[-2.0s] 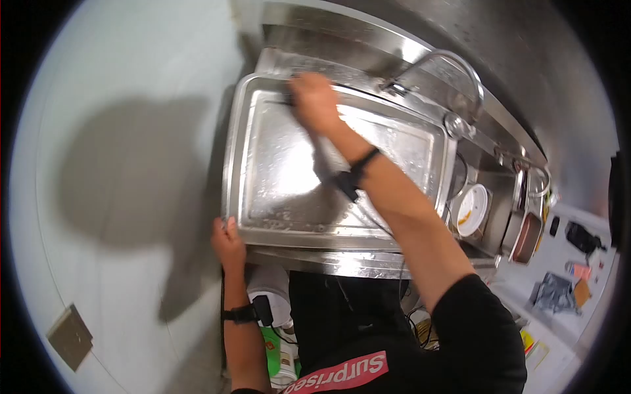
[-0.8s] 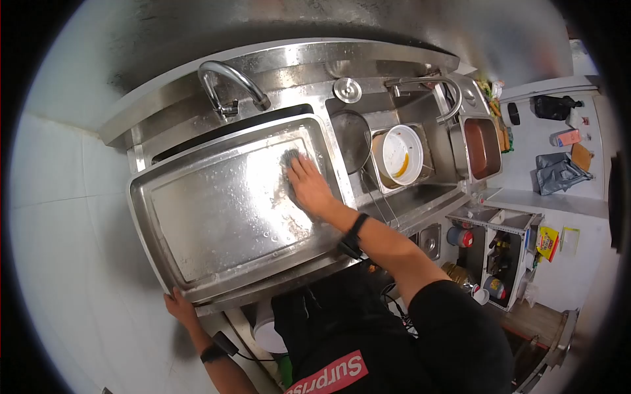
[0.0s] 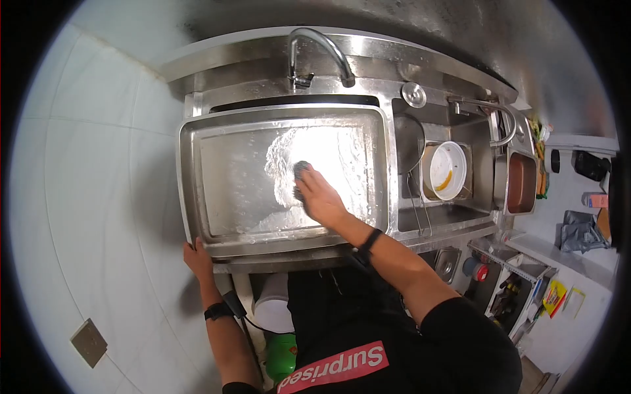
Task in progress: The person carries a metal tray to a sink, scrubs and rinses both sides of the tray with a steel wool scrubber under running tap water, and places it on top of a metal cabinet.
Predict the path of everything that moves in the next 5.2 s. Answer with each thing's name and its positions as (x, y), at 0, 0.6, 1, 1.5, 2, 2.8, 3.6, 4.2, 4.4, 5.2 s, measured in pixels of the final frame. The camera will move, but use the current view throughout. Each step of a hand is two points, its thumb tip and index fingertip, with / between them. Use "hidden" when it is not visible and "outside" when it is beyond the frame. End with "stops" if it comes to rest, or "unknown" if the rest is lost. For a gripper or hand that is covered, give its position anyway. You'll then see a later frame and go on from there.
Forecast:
steel wool scrubber: (302, 172) (352, 135) (353, 131) (373, 143) (372, 190) (377, 213) (323, 233) (344, 208) (326, 215) (356, 180)
right hand: (310, 188)/(305, 173) (354, 140)/(356, 125) (351, 144)/(354, 129) (375, 160)/(376, 149) (378, 203)/(376, 191) (387, 222)/(381, 214) (322, 244)/(322, 238) (348, 216)/(349, 207) (331, 226)/(329, 218) (354, 193)/(356, 182)

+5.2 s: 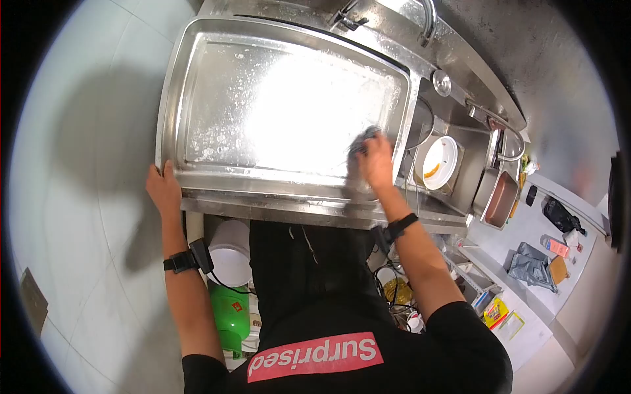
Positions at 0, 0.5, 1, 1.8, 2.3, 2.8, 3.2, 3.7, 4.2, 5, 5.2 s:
large rectangular metal tray: (282, 110) (274, 105) (262, 113) (252, 118) (259, 115) (283, 114) (286, 115) (285, 111) (286, 110) (282, 106) (280, 107)
steel wool scrubber: (368, 140) (349, 100) (179, 140) (182, 132) (175, 183) (377, 197) (408, 135) (412, 74) (332, 50) (340, 41) (321, 35)
left hand: (167, 162)/(163, 172) (166, 163)/(163, 173) (155, 162)/(164, 165) (155, 166)/(165, 168) (161, 166)/(167, 168) (166, 159)/(161, 160) (169, 161)/(162, 162) (168, 159)/(161, 159) (170, 160)/(160, 158) stops
right hand: (361, 153)/(368, 142) (346, 107)/(353, 95) (190, 169)/(186, 155) (181, 142)/(186, 133) (185, 196)/(183, 188) (380, 208)/(378, 201) (406, 143)/(410, 138) (410, 84)/(412, 81) (339, 50)/(338, 44) (344, 47)/(344, 45) (320, 44)/(320, 40)

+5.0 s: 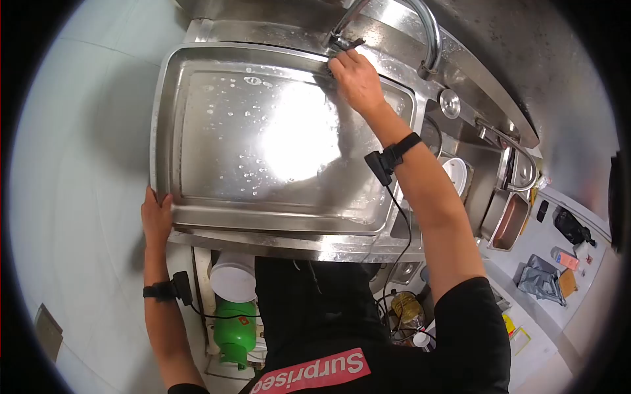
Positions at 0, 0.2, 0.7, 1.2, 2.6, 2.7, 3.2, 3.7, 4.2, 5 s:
large rectangular metal tray: (278, 138) (276, 140) (251, 138) (236, 141) (242, 129) (242, 127) (243, 124) (248, 122) (245, 121) (253, 124)
steel wool scrubber: (335, 67) (313, 62) (297, 56) (222, 47) (174, 64) (178, 58) (196, 48) (181, 55) (182, 49) (159, 173)
left hand: (168, 194)/(157, 189) (168, 196)/(157, 190) (165, 197)/(155, 193) (161, 192)/(151, 186) (163, 185)/(153, 177) (162, 186)/(154, 180) (161, 183)/(153, 177) (164, 183)/(156, 176) (162, 183)/(154, 176) (145, 170)/(153, 184)
right hand: (339, 74)/(340, 71) (313, 71)/(313, 68) (295, 58)/(290, 54) (228, 48)/(222, 39) (181, 65)/(177, 66) (186, 60)/(187, 59) (201, 48)/(204, 46) (184, 48)/(190, 47) (185, 41)/(190, 41) (161, 181)/(161, 173)

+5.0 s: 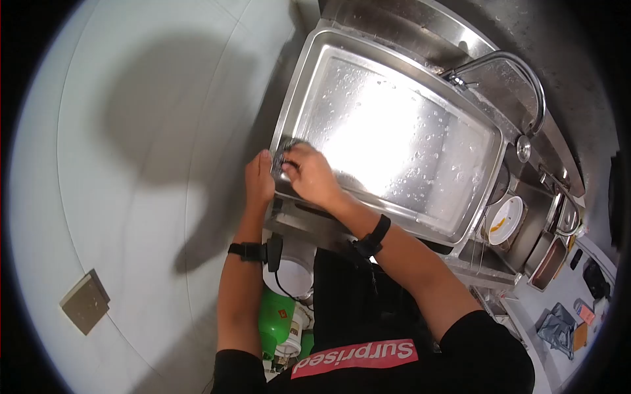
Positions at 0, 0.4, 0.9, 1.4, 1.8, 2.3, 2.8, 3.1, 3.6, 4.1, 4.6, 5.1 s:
large rectangular metal tray: (386, 136) (384, 142) (382, 144) (382, 130) (378, 131) (376, 129) (377, 131) (387, 136) (397, 142) (396, 149) stops
steel wool scrubber: (286, 157) (332, 182) (327, 117) (328, 52) (333, 45) (322, 44) (312, 71) (285, 174) (447, 202) (381, 201) (464, 228) (418, 225)
left hand: (266, 150)/(268, 165) (266, 149)/(269, 156) (265, 150)/(267, 153) (269, 150)/(271, 152) (269, 151)/(270, 152) (269, 148)/(270, 147) (270, 147)/(272, 148) (266, 147)/(274, 146) (272, 150)/(272, 149) (282, 151)/(274, 151) (283, 152)/(272, 153) (281, 153)/(269, 160)
right hand: (287, 166)/(287, 157) (330, 198)/(329, 197) (330, 138)/(327, 128) (335, 62)/(337, 59) (342, 49)/(345, 48) (324, 42)/(327, 40) (316, 66)/(315, 66) (285, 183)/(284, 179) (449, 209)/(449, 202) (382, 214)/(381, 206) (464, 241)/(463, 234) (416, 234)/(416, 227)

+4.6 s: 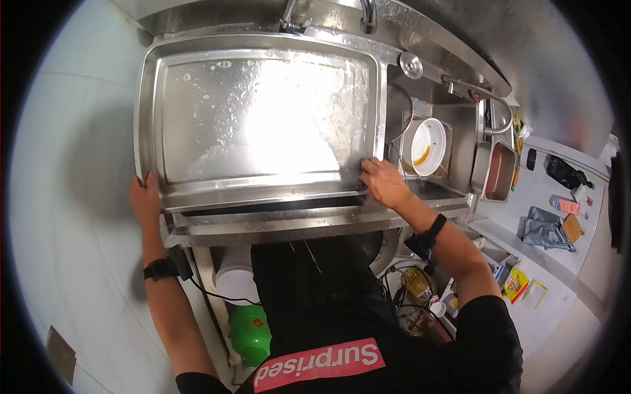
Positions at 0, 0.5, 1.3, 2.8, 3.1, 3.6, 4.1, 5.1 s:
steel wool scrubber: (364, 169) (303, 185) (323, 188) (222, 194) (215, 195) (315, 197) (356, 128) (362, 42)
left hand: (149, 171)/(145, 176) (150, 173)/(146, 184) (151, 175)/(145, 185) stops
right hand: (369, 183)/(365, 176) (305, 196)/(302, 189) (323, 201)/(320, 191) (226, 214)/(223, 207) (218, 216)/(214, 207) (323, 209)/(318, 196) (368, 139)/(363, 130) (361, 60)/(362, 45)

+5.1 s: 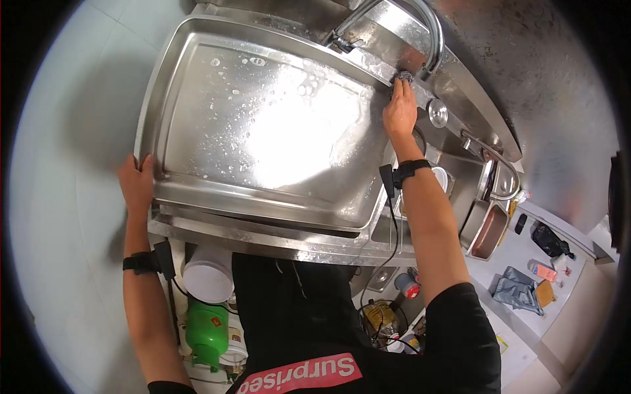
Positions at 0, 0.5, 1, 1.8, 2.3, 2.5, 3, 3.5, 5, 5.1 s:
large rectangular metal tray: (272, 126) (266, 126) (254, 126) (265, 130) (263, 138) (264, 140) (249, 136) (327, 166) (383, 211) (374, 196)
steel wool scrubber: (402, 80) (387, 165) (388, 163) (389, 152) (389, 154) (390, 142) (386, 136) (456, 189) (512, 245) (494, 245)
left hand: (149, 155)/(141, 166) (147, 153)/(140, 167) (141, 164)/(133, 169) (146, 173)/(143, 162) (145, 174)/(144, 165) (140, 174)/(140, 166) (131, 181)/(132, 174) (183, 167)/(184, 172) (245, 192)/(246, 166) (239, 188)/(238, 166)
right hand: (396, 97)/(401, 83) (386, 170)/(398, 167) (383, 167)/(396, 165) (384, 154)/(400, 154) (385, 156)/(402, 159) (386, 147)/(398, 147) (383, 135)/(383, 133) (454, 188)/(453, 183) (508, 242)/(508, 233) (487, 244)/(489, 234)

